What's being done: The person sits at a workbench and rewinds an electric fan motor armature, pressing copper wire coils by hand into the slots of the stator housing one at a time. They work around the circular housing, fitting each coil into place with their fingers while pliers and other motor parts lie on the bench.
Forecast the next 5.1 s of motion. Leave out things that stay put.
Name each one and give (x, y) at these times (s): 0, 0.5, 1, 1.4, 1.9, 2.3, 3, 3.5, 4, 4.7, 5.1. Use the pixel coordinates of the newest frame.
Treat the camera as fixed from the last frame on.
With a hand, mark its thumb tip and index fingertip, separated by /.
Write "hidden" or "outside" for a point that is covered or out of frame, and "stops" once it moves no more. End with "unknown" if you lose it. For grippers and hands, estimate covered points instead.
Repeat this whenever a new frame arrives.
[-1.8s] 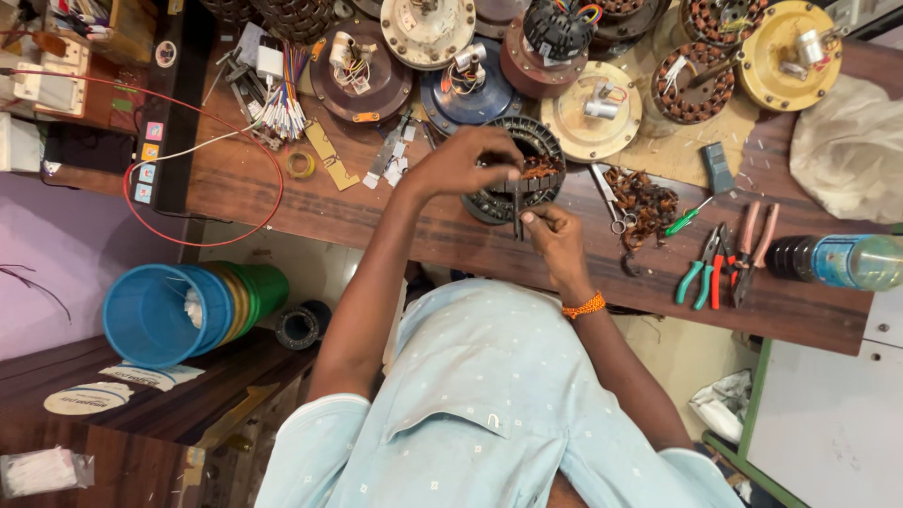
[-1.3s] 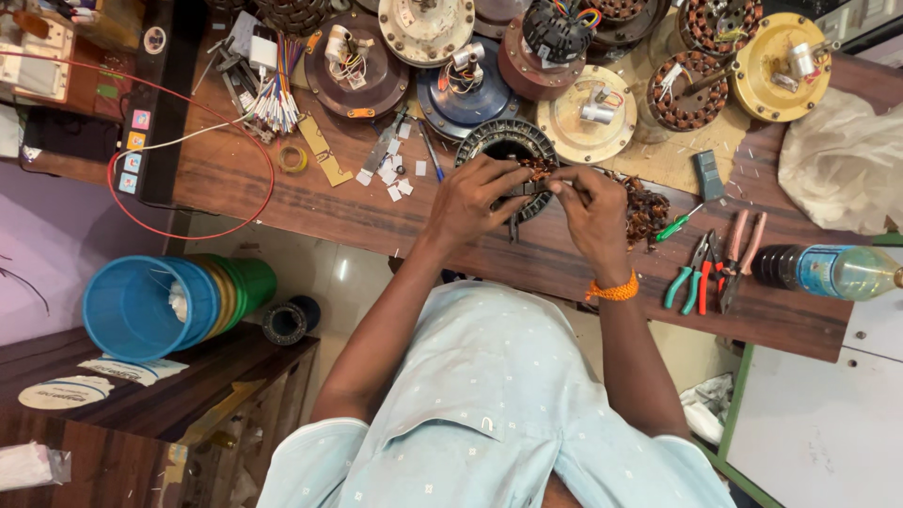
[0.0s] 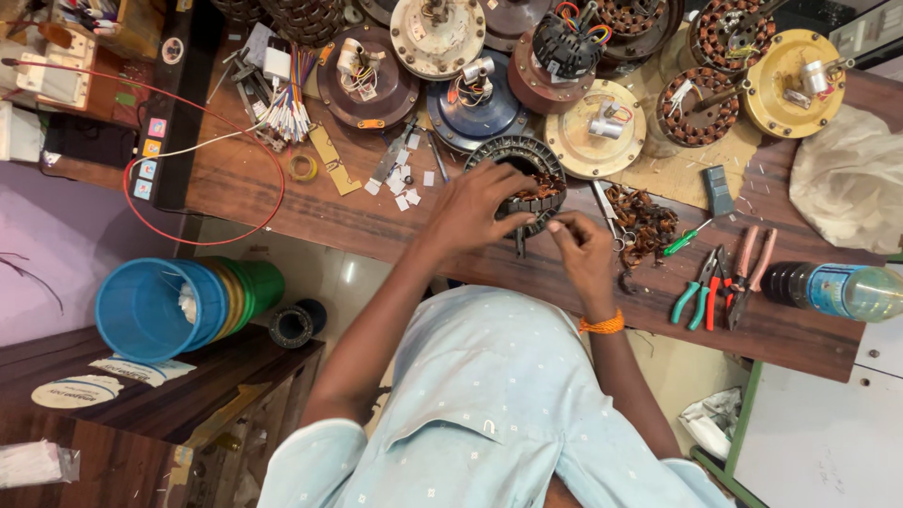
left hand: (527, 219)/(529, 185) (536, 214)/(528, 185) (530, 193)/(533, 180) (507, 193)/(509, 182) (519, 194)/(513, 186) (533, 208)/(525, 192) (537, 212)/(527, 189) (544, 187)/(548, 173) (536, 203)/(543, 190) (534, 199)/(534, 189) (514, 196)/(516, 187)
right hand: (551, 223)/(550, 226) (544, 177)/(547, 171) (539, 183)/(546, 177) (517, 227)/(520, 232) (524, 220)/(524, 230) (534, 221)/(534, 227) (552, 178)/(556, 173) (545, 176)/(553, 166) (537, 210)/(553, 211) (531, 222)/(549, 193) (539, 222)/(548, 203)

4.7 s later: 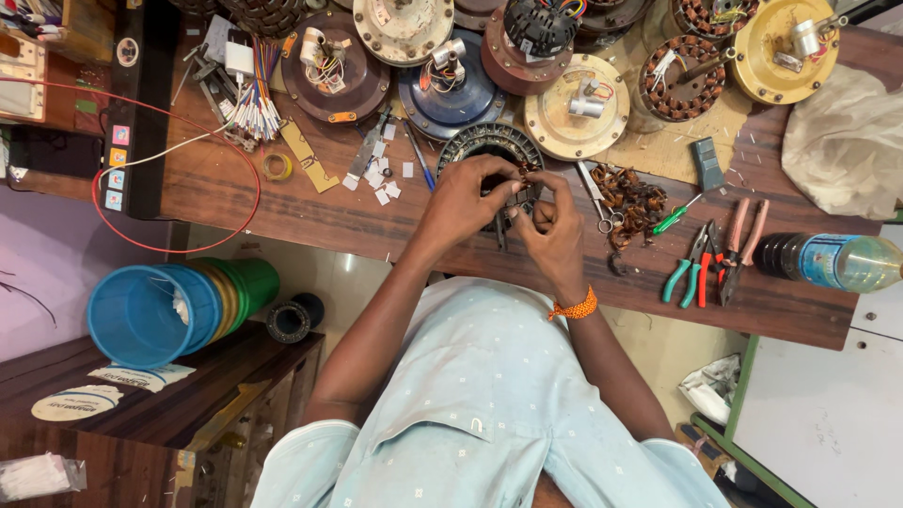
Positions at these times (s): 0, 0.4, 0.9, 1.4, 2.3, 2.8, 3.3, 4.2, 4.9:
left hand: (516, 186)/(515, 174) (496, 183)/(498, 173) (495, 203)/(507, 164) (507, 191)/(518, 177) (506, 223)/(505, 190) (515, 214)/(506, 182) (512, 184)/(515, 175) (515, 219)/(512, 184) (522, 180)/(518, 160)
right hand: (515, 209)/(532, 178) (523, 208)/(532, 188) (527, 223)/(535, 215) (533, 203)/(532, 200) (536, 222)/(532, 220) (528, 183)/(531, 177) (523, 156)/(532, 149) (545, 215)/(545, 212) (516, 159)/(527, 152)

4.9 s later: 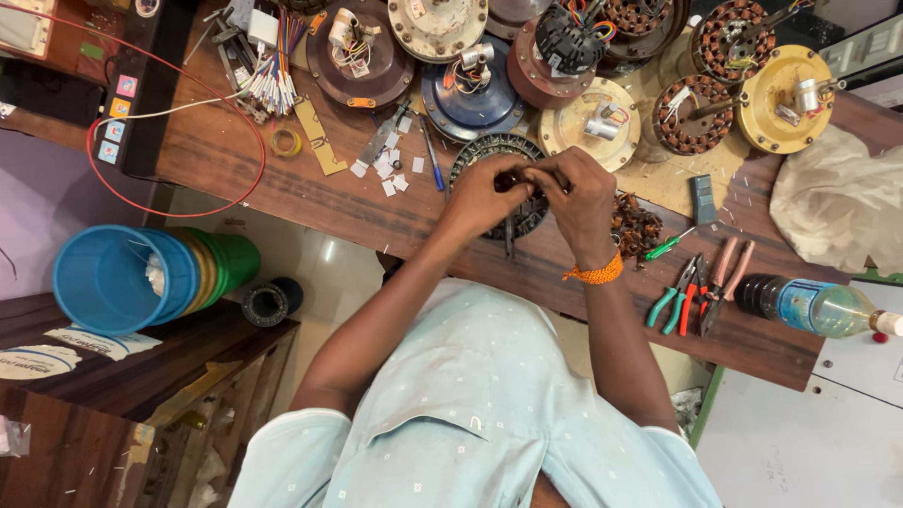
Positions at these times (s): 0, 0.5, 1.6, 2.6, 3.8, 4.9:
left hand: (530, 191)/(528, 171) (502, 198)/(516, 187) (539, 193)/(536, 170) (523, 226)/(525, 191) (504, 194)/(515, 188) (534, 224)/(526, 194)
right hand: (528, 169)/(540, 164) (509, 239)/(511, 240) (536, 174)/(554, 171) (551, 245)/(546, 244) (542, 217)/(545, 220) (539, 181)/(542, 176)

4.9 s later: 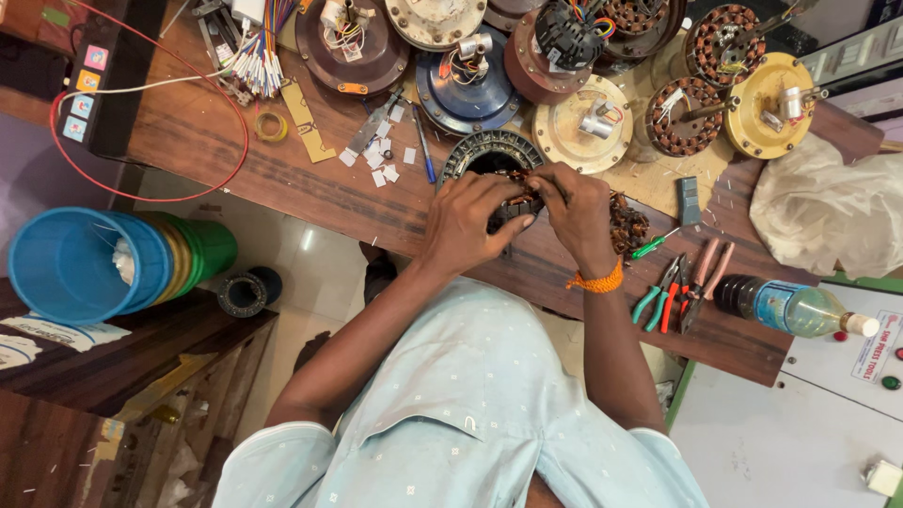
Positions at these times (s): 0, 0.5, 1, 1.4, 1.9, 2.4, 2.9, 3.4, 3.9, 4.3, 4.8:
left hand: (526, 220)/(519, 189) (503, 199)/(513, 187) (499, 215)/(499, 193) (513, 220)/(511, 188) (519, 209)/(518, 184) (515, 200)/(510, 189) (482, 205)/(486, 193) (501, 230)/(508, 187) (511, 218)/(510, 186) stops
right hand: (533, 177)/(536, 172) (524, 191)/(535, 191) (513, 225)/(512, 235) (540, 206)/(544, 204) (530, 205)/(538, 198) (524, 196)/(531, 188) (486, 242)/(488, 242) (520, 228)/(518, 228) (524, 187)/(529, 179) (532, 222)/(539, 212) (520, 184)/(525, 177)

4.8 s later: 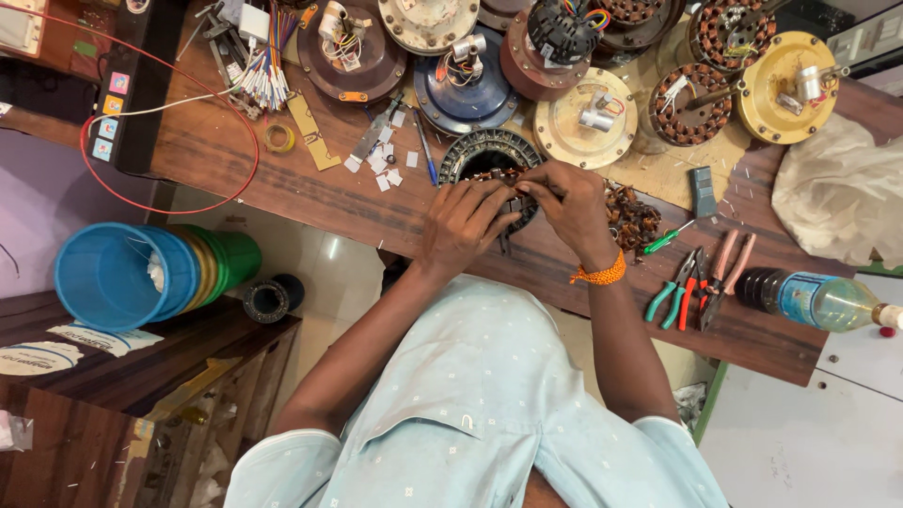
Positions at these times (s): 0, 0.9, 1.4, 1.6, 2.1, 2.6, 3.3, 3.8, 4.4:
left hand: (518, 215)/(507, 186) (493, 202)/(504, 188) (512, 220)/(510, 189) (514, 219)/(510, 191) (525, 184)/(523, 165) (491, 206)/(497, 196) (514, 219)/(510, 189) (521, 191)/(507, 171) (495, 201)/(505, 193)
right hand: (522, 182)/(527, 175) (498, 233)/(503, 237) (545, 223)/(546, 218) (537, 204)/(542, 198) (526, 173)/(542, 167) (504, 234)/(505, 233) (549, 216)/(547, 213) (523, 171)/(529, 166) (504, 243)/(507, 247)

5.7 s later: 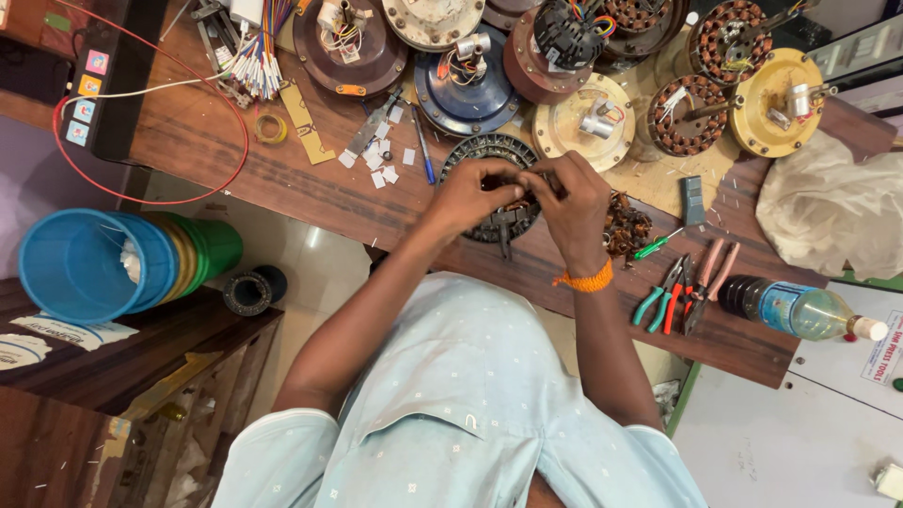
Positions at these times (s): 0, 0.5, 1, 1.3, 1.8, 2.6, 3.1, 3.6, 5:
left hand: (524, 192)/(528, 179) (499, 206)/(510, 197) (521, 226)/(518, 194) (522, 223)/(517, 194) (513, 226)/(513, 199) (525, 202)/(526, 186) (499, 201)/(509, 190) (522, 225)/(520, 192) (501, 195)/(514, 184)
right hand: (523, 174)/(538, 170) (513, 236)/(511, 242) (547, 212)/(550, 210) (535, 191)/(540, 185) (540, 204)/(547, 197) (530, 188)/(547, 183) (517, 229)/(517, 237) (556, 209)/(557, 206) (499, 229)/(500, 234)

